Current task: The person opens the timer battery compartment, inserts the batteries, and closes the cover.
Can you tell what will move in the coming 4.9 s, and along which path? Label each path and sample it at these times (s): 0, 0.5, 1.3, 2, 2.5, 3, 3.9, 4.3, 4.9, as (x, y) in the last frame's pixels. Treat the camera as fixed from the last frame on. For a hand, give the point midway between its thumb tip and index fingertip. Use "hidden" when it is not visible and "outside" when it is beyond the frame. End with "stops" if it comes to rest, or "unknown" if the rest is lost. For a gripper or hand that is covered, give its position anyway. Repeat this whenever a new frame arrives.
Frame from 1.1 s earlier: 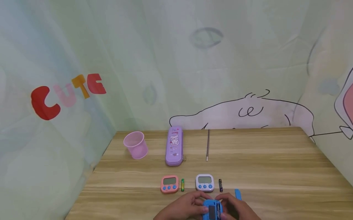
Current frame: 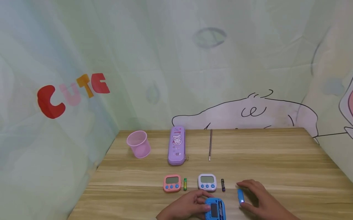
blue battery cover: (240, 196) (241, 197) (242, 197) (241, 193) (236, 193) (226, 204) (222, 207) stops
right hand: (229, 191) (230, 194) (230, 195) (231, 187) (228, 187) (218, 193) (214, 198) stops

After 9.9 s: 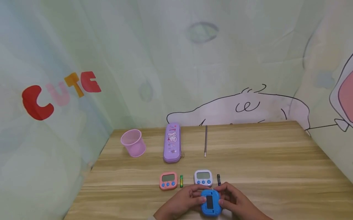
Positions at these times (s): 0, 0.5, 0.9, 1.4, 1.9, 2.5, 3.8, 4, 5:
blue digital timer: (211, 203) (210, 200) (210, 198) (210, 197) (212, 192) (212, 189) (212, 190) (212, 191) (215, 192)
left hand: (200, 191) (200, 190) (200, 188) (199, 187) (199, 186) (198, 184) (197, 185) (197, 187) (199, 188)

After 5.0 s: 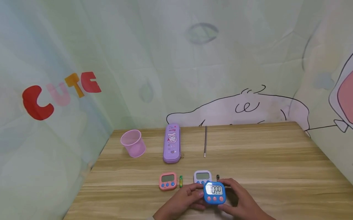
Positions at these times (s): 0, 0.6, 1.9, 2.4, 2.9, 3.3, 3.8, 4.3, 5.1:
blue digital timer: (215, 193) (221, 191) (242, 173) stops
white digital timer: (202, 177) (202, 177) (203, 179) (203, 178) (203, 178) (203, 178) (203, 178) (205, 176) (215, 181)
left hand: (198, 189) (205, 190) (197, 175) (195, 176) (194, 177) (194, 176) (195, 176) (196, 173) (205, 178)
right hand: (210, 191) (217, 189) (237, 173) (238, 175) (238, 174) (238, 173) (237, 173) (238, 171) (235, 167)

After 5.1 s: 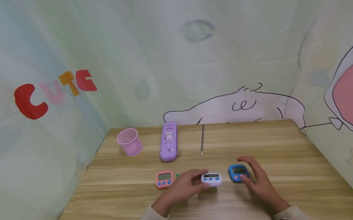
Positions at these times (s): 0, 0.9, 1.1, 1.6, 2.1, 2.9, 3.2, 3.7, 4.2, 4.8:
white digital timer: (211, 179) (214, 187) (214, 187) (214, 186) (214, 184) (214, 188) (213, 187) (210, 188) (206, 187) (207, 192)
left hand: (202, 176) (203, 184) (203, 185) (203, 184) (201, 180) (203, 185) (200, 181) (198, 180) (197, 182) (198, 187)
right hand: (232, 165) (209, 185) (209, 185) (209, 184) (210, 181) (212, 178) (212, 177) (209, 179) (204, 180) (200, 181)

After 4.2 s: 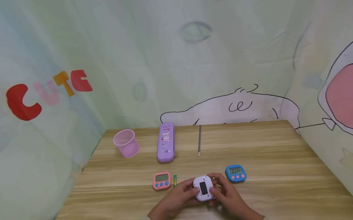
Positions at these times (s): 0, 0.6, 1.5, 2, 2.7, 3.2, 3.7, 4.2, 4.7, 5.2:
right hand: (201, 181) (197, 182) (197, 183) (197, 183) (199, 180) (201, 181) (203, 182) (204, 181) (205, 181) (207, 186)

